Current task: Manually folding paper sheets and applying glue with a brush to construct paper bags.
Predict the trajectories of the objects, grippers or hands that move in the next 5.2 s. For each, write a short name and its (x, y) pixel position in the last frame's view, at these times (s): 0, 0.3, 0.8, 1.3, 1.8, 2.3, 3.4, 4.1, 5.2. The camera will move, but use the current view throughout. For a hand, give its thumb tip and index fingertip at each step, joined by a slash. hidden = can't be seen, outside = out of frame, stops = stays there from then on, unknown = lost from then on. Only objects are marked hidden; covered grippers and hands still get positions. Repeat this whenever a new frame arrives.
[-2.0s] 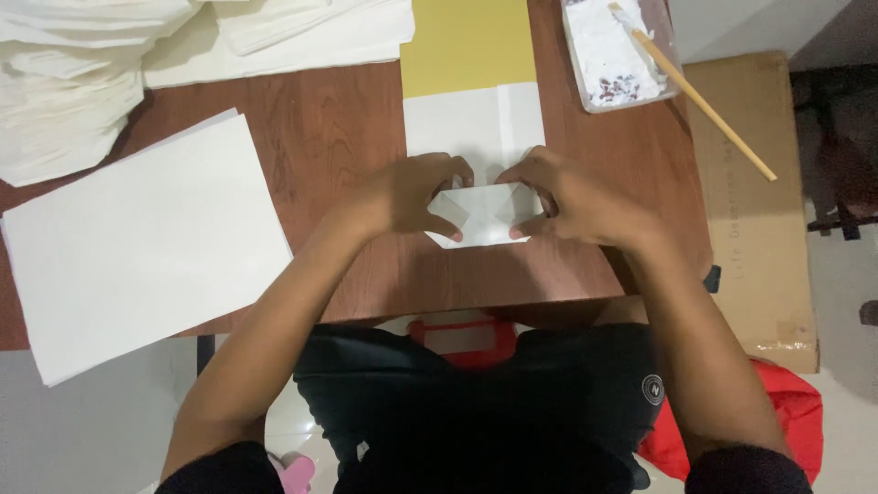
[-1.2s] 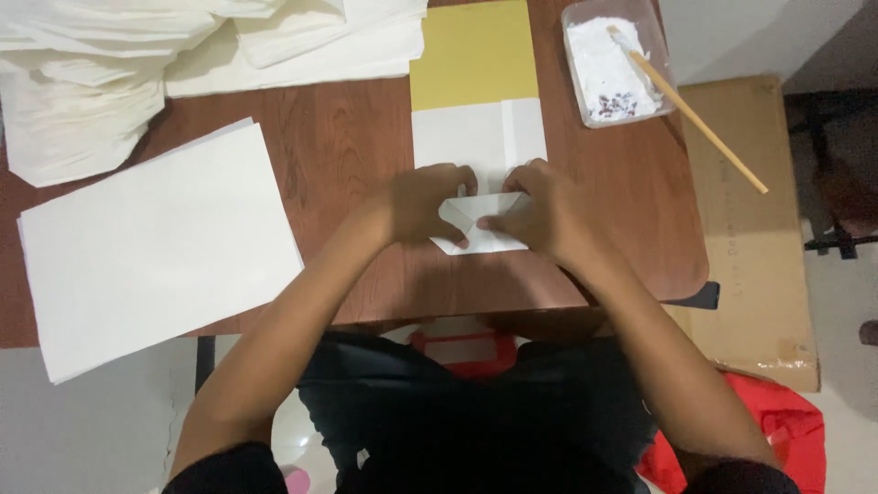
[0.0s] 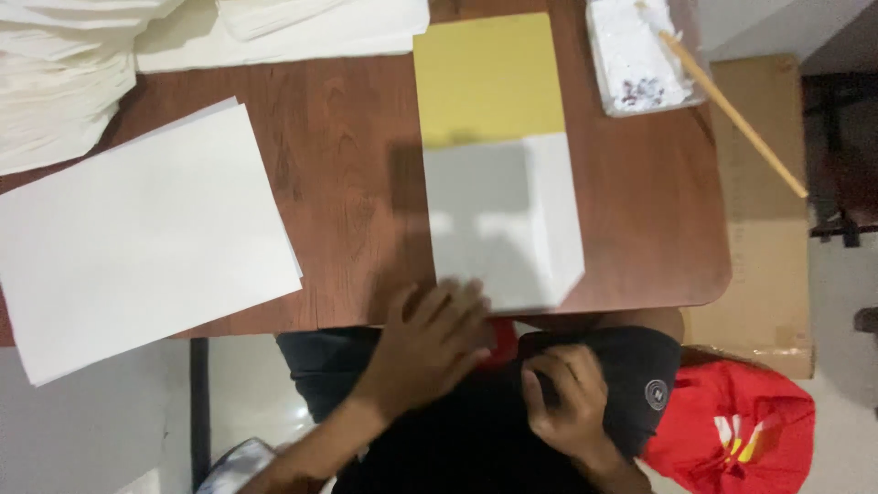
yellow cardboard template: (490, 93) (490, 142) (319, 262) (137, 413) (29, 474) outside (29, 412) (280, 207) (368, 177)
white folded paper bag: (503, 226) (515, 271) (454, 366) (433, 409) (434, 451) (403, 473) (332, 389) (561, 215) (442, 305)
left hand: (487, 349)/(487, 303) (484, 401)/(492, 377) (317, 366)/(315, 316) outside/(143, 488) outside outside outside (151, 231)/(124, 195) (441, 417)/(439, 406)
right hand: (531, 360)/(527, 357) (532, 342)/(518, 325) (507, 431)/(506, 380) (510, 464)/(520, 460) outside outside (410, 421)/(385, 390) (509, 338)/(551, 274) (504, 360)/(525, 397)

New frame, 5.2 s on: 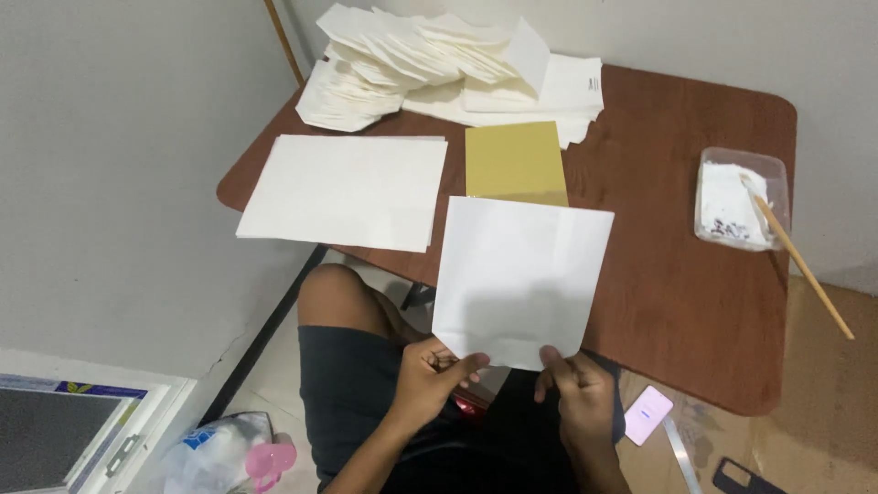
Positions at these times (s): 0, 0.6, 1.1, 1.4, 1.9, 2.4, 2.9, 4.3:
yellow cardboard template: (516, 172) (516, 172) (516, 172) (516, 172) (520, 209) (571, 211) (631, 197) (553, 183)
white folded paper bag: (521, 281) (441, 12) hidden hidden hidden hidden hidden hidden
white paper sheet: (346, 191) (346, 191) (346, 191) (346, 191) (346, 184) (379, 198) (487, 243) (482, 220)
left hand: (484, 356)/(483, 355) (419, 56)/(393, 68) unknown
right hand: (546, 348)/(551, 388) (627, 392)/(605, 394) (642, 402)/(623, 412) (562, 333)/(565, 318) (536, 330)/(552, 309) (636, 352)/(643, 328) (744, 301)/(728, 316) (566, 272)/(585, 264)

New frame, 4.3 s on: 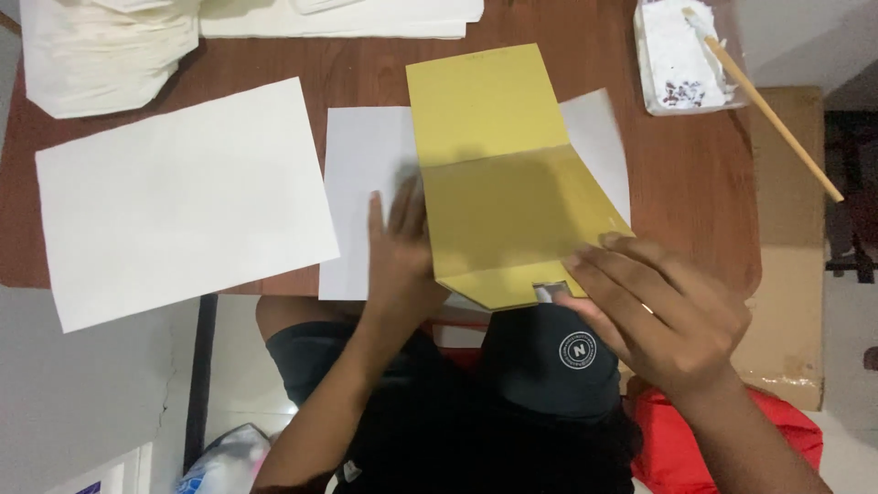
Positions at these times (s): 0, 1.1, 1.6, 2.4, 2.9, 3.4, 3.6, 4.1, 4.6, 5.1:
yellow cardboard template: (505, 178) (516, 177) (521, 162) (549, 138) (545, 132) (564, 138) (565, 134) (549, 133) (544, 133) (537, 133)
white paper sheet: (398, 192) (428, 217) (440, 209) (463, 196) (470, 197) stops
left hand: (454, 253)/(464, 201) (444, 254)/(427, 197) (445, 251)/(424, 195) (444, 240)/(427, 175) (442, 239)/(425, 175) (457, 244)/(443, 178) (458, 242)/(444, 178) (455, 245)/(440, 177) (451, 245)/(436, 178) (446, 248)/(430, 179)
right hand: (552, 287)/(574, 266) (544, 315)/(575, 260) (554, 300)/(574, 246) (570, 281)/(602, 230) (575, 273)/(591, 224) (601, 284)/(603, 237) (606, 280)/(601, 234) (608, 273)/(602, 228) (601, 273)/(595, 228) (587, 277)/(588, 228)

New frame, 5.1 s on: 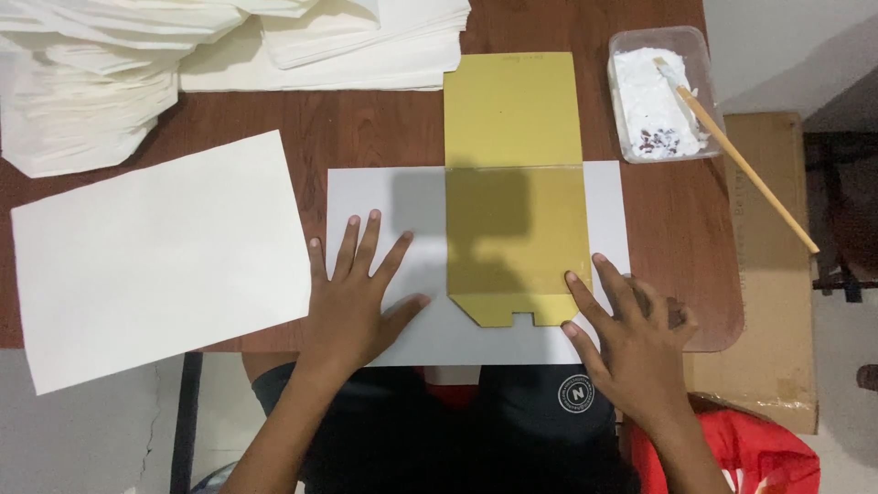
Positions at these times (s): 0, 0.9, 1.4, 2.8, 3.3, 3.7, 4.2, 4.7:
yellow cardboard template: (514, 185) (515, 185) (515, 186) (519, 183) (517, 183) (517, 182) (517, 181) (520, 118)
white paper sheet: (436, 263) (436, 263) (436, 263) (433, 268) (436, 266) (436, 265) (445, 265) (540, 251)
left hand: (427, 300)/(409, 233) (427, 300)/(409, 233) (429, 296)/(410, 236) (351, 354)/(364, 390) (338, 357)/(356, 383) (338, 357)/(356, 385) (372, 373)/(364, 366) (555, 358)/(545, 366)
right hand: (568, 329)/(567, 279) (560, 318)/(565, 273) (549, 320)/(554, 281) (550, 319)/(558, 281) (542, 321)/(561, 280) (543, 318)/(560, 278) (542, 318)/(560, 278) (583, 304)/(583, 262)

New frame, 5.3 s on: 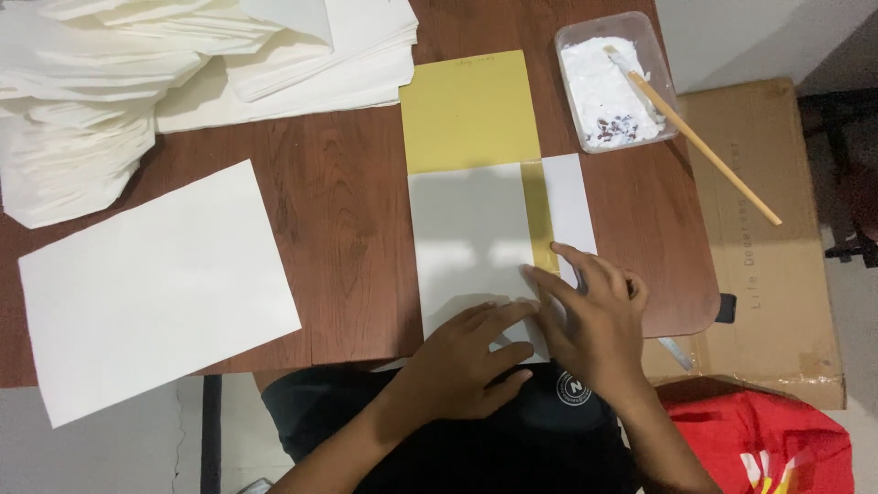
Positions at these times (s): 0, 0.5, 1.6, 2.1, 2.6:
left hand: (530, 369)/(525, 351) (443, 259)/(437, 212) (443, 261)/(442, 200) (439, 262)/(440, 194) (446, 265)/(446, 195)
right hand: (534, 302)/(528, 272) (537, 296)/(527, 268) (478, 400)/(424, 310) (456, 400)/(404, 315) (479, 479)/(418, 390)

